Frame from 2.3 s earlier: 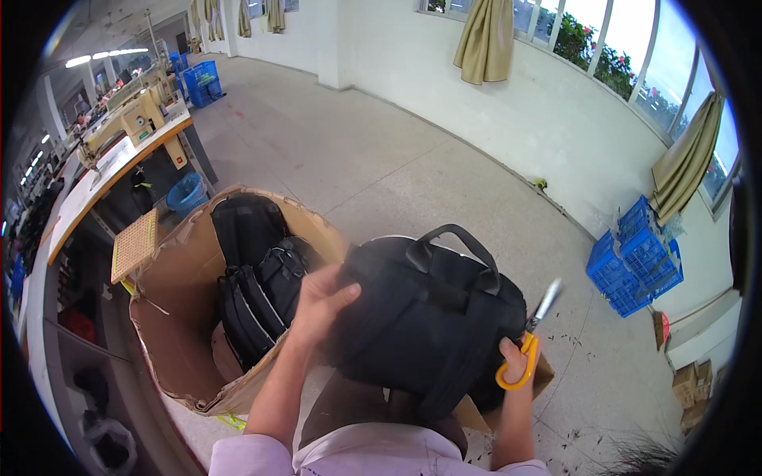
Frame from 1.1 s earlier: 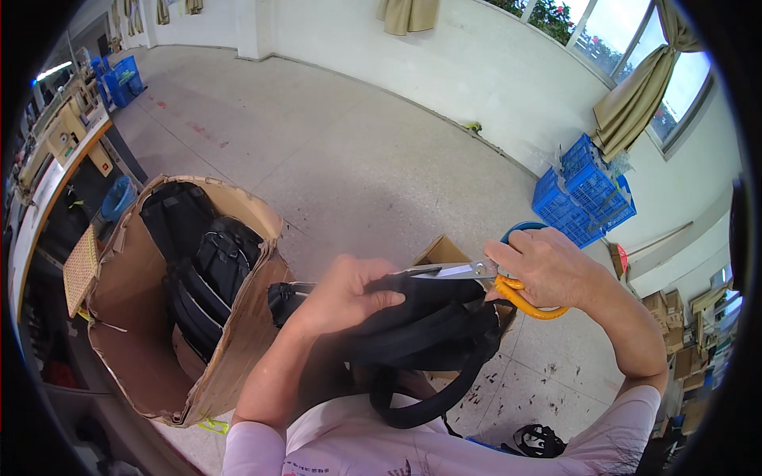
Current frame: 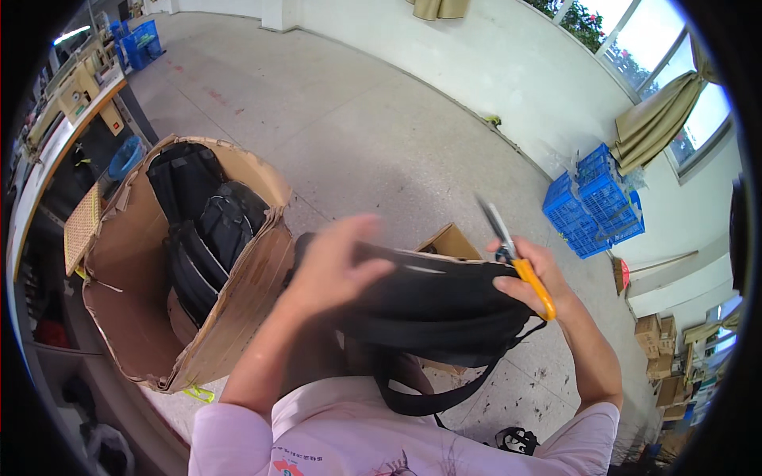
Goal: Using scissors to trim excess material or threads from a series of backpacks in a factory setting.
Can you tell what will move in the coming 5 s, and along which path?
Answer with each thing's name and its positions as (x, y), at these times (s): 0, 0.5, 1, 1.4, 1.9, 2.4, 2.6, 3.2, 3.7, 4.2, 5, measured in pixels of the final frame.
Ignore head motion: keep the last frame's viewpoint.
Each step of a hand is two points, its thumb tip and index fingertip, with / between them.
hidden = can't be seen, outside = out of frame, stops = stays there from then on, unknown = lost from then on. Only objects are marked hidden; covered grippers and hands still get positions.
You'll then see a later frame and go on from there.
orange-handled scissors: (512, 255) (534, 302) (612, 262) (572, 297) (467, 331) (484, 349) (483, 337) (391, 165) (472, 231) (465, 286) (466, 288)
black backpack panel: (423, 307) (430, 313) (500, 260) (491, 286) (437, 302) stops
black backpack panel: (187, 276) (187, 276) (187, 276) (187, 276) (187, 276) (187, 296) (176, 315) (158, 203) (298, 271) (343, 320) (342, 318)
left hand: (379, 265)/(369, 219) (362, 245)/(357, 237) (444, 205)/(448, 198) (468, 234)/(462, 212) (197, 271)/(198, 263) (217, 327)/(213, 328) (175, 309)/(170, 309) (71, 259)/(62, 238) (282, 254)/(282, 229) (355, 299)/(360, 280) (358, 301)/(365, 281)
right hand: (497, 286)/(492, 250) (510, 328)/(506, 294) (589, 276)/(594, 252) (559, 302)/(569, 287) (459, 338)/(463, 321) (475, 352)/(480, 344) (475, 340)/(476, 326) (357, 178)/(373, 142) (435, 264)/(455, 191) (457, 327)/(457, 262) (459, 326)/(462, 276)

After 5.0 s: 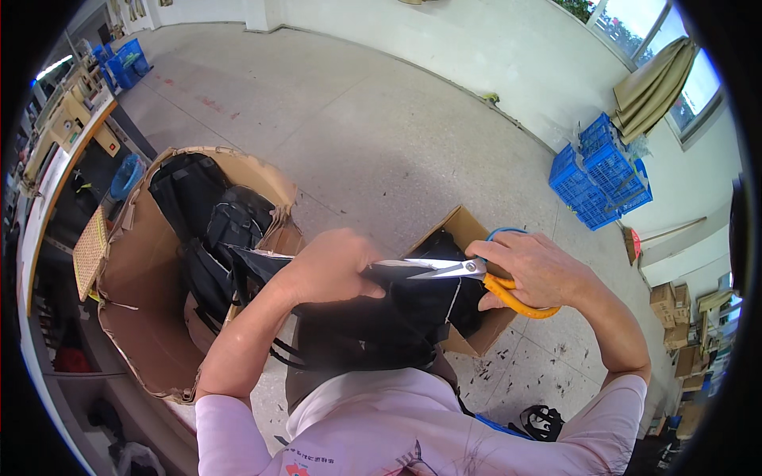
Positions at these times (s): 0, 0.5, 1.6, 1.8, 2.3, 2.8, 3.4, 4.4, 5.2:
orange-handled scissors: (483, 271) (484, 271) (485, 273) (479, 273) (494, 263) (470, 265) (453, 265) (421, 256) (372, 257)
black backpack panel: (363, 312) (363, 310) (360, 308) (354, 309) (359, 308) (355, 307) (351, 306) (345, 305) (333, 308)
left hand: (378, 293)/(383, 272) (381, 289)/(378, 272) (292, 283)/(294, 256) (286, 283)/(285, 265) (288, 287)/(285, 269) (290, 286)/(287, 269) (292, 286)/(289, 269) (294, 285)/(297, 271) (284, 289)/(282, 254)
right hand: (479, 310)/(479, 259) (481, 311)/(482, 262) (486, 309)/(489, 269) (482, 315)/(480, 266) (495, 308)/(489, 255) (472, 308)/(471, 264) (453, 304)/(456, 258) (421, 293)/(430, 245) (378, 291)/(373, 248)

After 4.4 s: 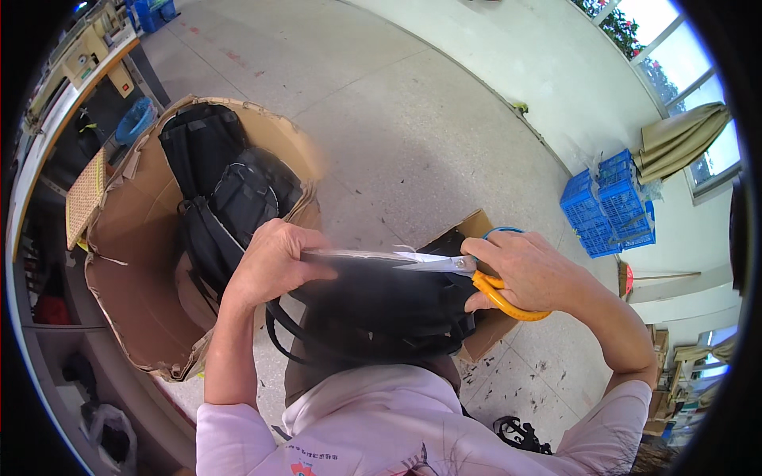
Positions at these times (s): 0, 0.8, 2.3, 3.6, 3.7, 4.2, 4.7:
orange-handled scissors: (472, 268) (422, 259) (401, 245) (456, 249) stops
black backpack panel: (381, 305) (367, 306) (355, 300) (352, 262) stops
left hand: (327, 275)/(332, 259) (313, 277)/(317, 237) (292, 259)/(290, 244) (332, 203)/(334, 200) (339, 203)/(341, 199) (337, 207)/(340, 199) (336, 211)/(342, 201)
right hand: (467, 305)/(481, 258) (423, 297)/(422, 249) (402, 280)/(404, 230) (429, 290)/(457, 225) (430, 285)/(458, 222) (429, 279)/(460, 225) (439, 271)/(460, 229)

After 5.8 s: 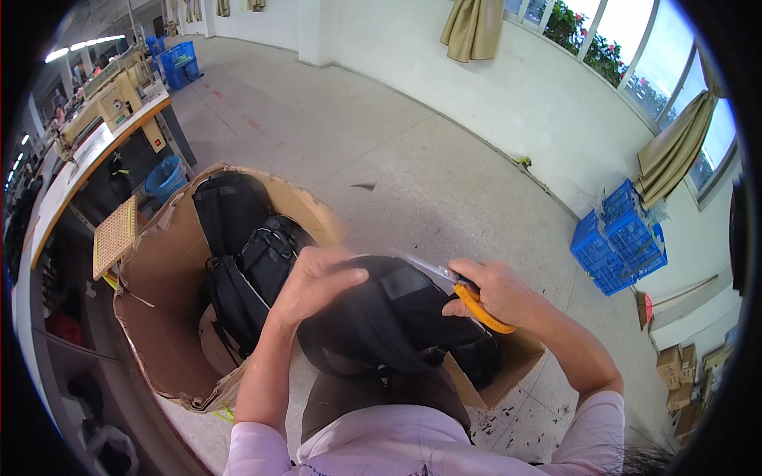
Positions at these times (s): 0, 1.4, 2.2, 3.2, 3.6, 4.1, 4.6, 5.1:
orange-handled scissors: (457, 286) (488, 323) (465, 311) (471, 313) (439, 305) (465, 322) (460, 328) (455, 339)
black backpack panel: (379, 314) (355, 336) (371, 351) (375, 351) (383, 360) (372, 355) (375, 365) (371, 371)
left hand: (362, 276)/(369, 266) (328, 312)/(332, 295) (344, 327)/(346, 314) (358, 330)/(363, 310) (388, 334)/(390, 311) (291, 318)/(289, 291) (283, 326)/(278, 306) (278, 337)/(271, 322)
right hand: (447, 312)/(454, 276) (463, 346)/(467, 306) (458, 340)/(465, 302) (466, 342)/(472, 307) (429, 332)/(422, 300) (454, 347)/(450, 313) (462, 363)/(457, 315) (456, 373)/(458, 337)

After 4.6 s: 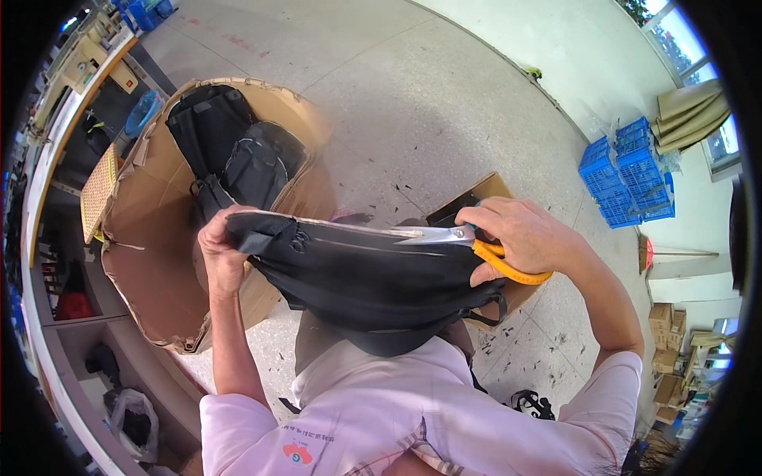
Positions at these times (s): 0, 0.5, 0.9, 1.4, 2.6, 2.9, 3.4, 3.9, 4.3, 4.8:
orange-handled scissors: (469, 238) (463, 252) (446, 261) (434, 263) (408, 265) (396, 264) (397, 256) (368, 227) (378, 232) (390, 238)
black backpack panel: (369, 280) (365, 286) (359, 294) (351, 297) (339, 295) (338, 298) (347, 291) (370, 279) (383, 281) (387, 285)
left hand: (262, 240)/(253, 217) (258, 254)/(248, 236) (257, 264)/(246, 248) (260, 269)/(248, 256) (265, 270)/(256, 256) (270, 271)/(261, 258) (270, 263)/(266, 247) (321, 265)/(291, 213) (344, 269)/(303, 204) (342, 271)/(311, 203)
right hand: (471, 282)/(465, 221) (463, 294)/(467, 248) (452, 312)/(447, 252) (438, 314)/(443, 253) (405, 311)/(416, 257) (394, 310)/(406, 253) (395, 299)/(400, 246) (375, 282)/(366, 212) (382, 280)/(387, 224) (397, 285)/(393, 239)

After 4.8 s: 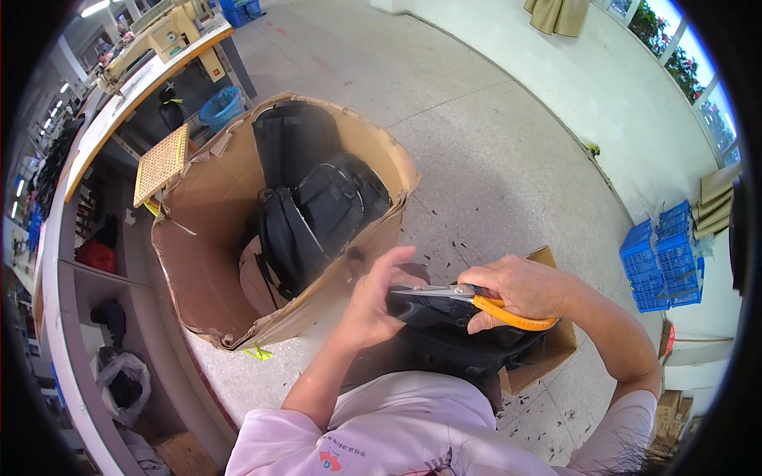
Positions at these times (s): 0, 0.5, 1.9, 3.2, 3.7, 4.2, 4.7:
orange-handled scissors: (472, 294) (471, 303) (611, 282) (581, 261) (601, 260) (619, 266) (636, 268)
black backpack panel: (458, 333) (456, 336) (512, 296) (487, 285) (505, 273) (524, 267) (536, 279)
left hand: (418, 314)/(410, 248) (428, 322)/(415, 252) (459, 265)/(458, 258) (448, 324)/(447, 330) (449, 302)/(452, 309) (453, 307)/(469, 315) (491, 347)/(488, 348)
right hand: (470, 335)/(472, 295) (470, 347)/(476, 296) (594, 291)/(599, 274) (569, 260)/(568, 252) (590, 253)/(588, 249) (609, 252)/(605, 247) (628, 258)/(629, 254)

